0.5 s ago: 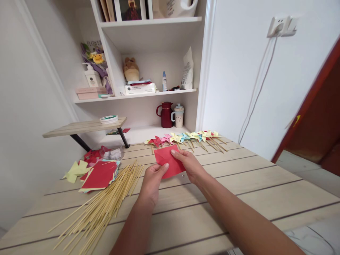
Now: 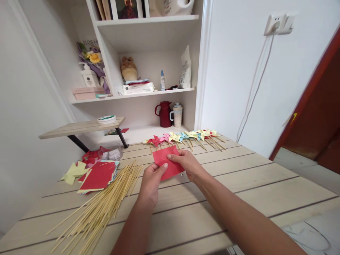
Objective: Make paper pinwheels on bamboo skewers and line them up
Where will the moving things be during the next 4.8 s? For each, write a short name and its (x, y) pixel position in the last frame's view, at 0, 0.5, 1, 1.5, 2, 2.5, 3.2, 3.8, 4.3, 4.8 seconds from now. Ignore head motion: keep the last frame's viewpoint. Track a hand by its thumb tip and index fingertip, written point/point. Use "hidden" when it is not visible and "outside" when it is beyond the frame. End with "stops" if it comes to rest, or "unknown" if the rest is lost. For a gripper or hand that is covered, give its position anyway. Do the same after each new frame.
red paper square: (167, 162) (167, 162) (167, 163) (167, 162) (166, 163) (165, 163) (163, 162) (163, 161) (158, 163) (155, 162)
left hand: (169, 163)/(169, 162) (168, 162)/(169, 163) (168, 162)/(169, 161) (167, 160)/(170, 160) (168, 163)/(169, 162) (166, 162)/(167, 163) (164, 161)/(164, 158) (162, 161)/(163, 160) (157, 160)/(157, 159) (152, 160)/(154, 159)
right hand: (167, 155)/(168, 157) (167, 155)/(167, 157) (167, 155)/(167, 157) (167, 157)/(167, 157) (166, 155)/(166, 159) (165, 159)/(166, 161) (163, 159)/(164, 159) (163, 159)/(163, 160) (167, 153)/(167, 153) (164, 165)/(161, 160)

